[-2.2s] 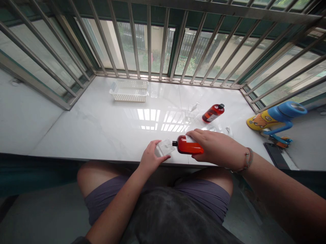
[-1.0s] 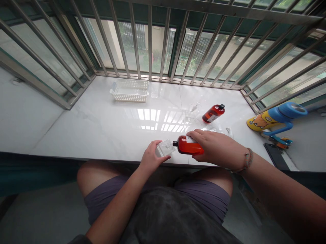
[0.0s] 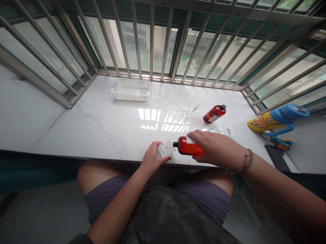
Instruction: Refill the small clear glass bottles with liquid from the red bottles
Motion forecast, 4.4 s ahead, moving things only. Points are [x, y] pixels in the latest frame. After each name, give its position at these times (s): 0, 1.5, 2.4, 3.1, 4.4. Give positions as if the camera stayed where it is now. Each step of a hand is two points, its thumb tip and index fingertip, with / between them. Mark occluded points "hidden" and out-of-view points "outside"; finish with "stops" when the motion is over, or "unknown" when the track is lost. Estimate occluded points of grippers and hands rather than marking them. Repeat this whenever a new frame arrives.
red bottle with open neck: [192, 146] [186, 147] stops
right hand: [198, 154]/[189, 140] [192, 156]/[185, 143] stops

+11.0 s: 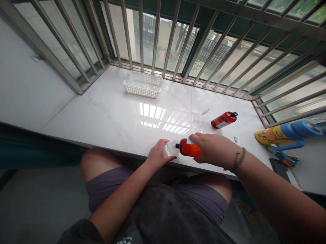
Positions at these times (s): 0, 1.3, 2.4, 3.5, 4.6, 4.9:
red bottle with open neck: [192, 148] [199, 141] [201, 134] stops
small clear square bottle: [171, 148] [171, 145] [172, 141] [172, 142] [170, 146] [170, 146]
white pump top: [236, 141] [236, 141] [251, 145] [183, 137] [176, 142] [176, 141]
left hand: [175, 158]/[169, 143] [172, 152]/[169, 136] [172, 147]/[167, 134] [173, 150]/[168, 134] [176, 154]/[170, 137] [176, 154]/[170, 138]
right hand: [199, 155]/[194, 145] [194, 146]/[203, 135] [248, 142]/[250, 146] [185, 140]/[184, 136] [176, 145]/[178, 140] [184, 142]/[179, 136]

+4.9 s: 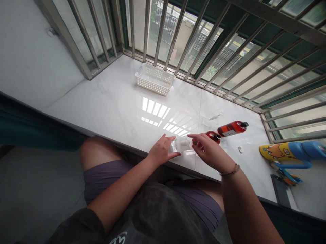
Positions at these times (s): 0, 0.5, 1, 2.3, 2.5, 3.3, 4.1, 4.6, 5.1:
white pump top: [185, 142] [186, 144] [187, 144] [185, 143] [186, 144] [185, 143] [191, 143] stops
right hand: [193, 144]/[188, 137] [183, 149]/[186, 140] [184, 148]/[188, 140] [184, 146]/[182, 142] [184, 146]/[182, 142] [184, 145]/[184, 142] [198, 141]/[195, 136] [184, 145]/[187, 141] [184, 145]/[188, 142]

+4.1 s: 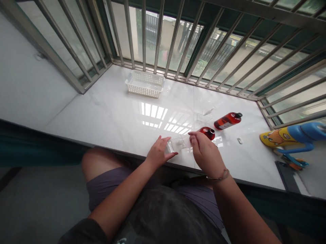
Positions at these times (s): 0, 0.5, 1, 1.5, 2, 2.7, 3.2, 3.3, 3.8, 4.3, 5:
right hand: [191, 139]/[187, 135] [179, 145]/[181, 140] [179, 145]/[183, 141] [180, 147]/[184, 140] [180, 148]/[183, 141] [182, 146]/[182, 138] [180, 145]/[180, 140] [179, 145]/[181, 140] [177, 145]/[179, 141] [176, 144]/[179, 142] [179, 143]/[180, 137]

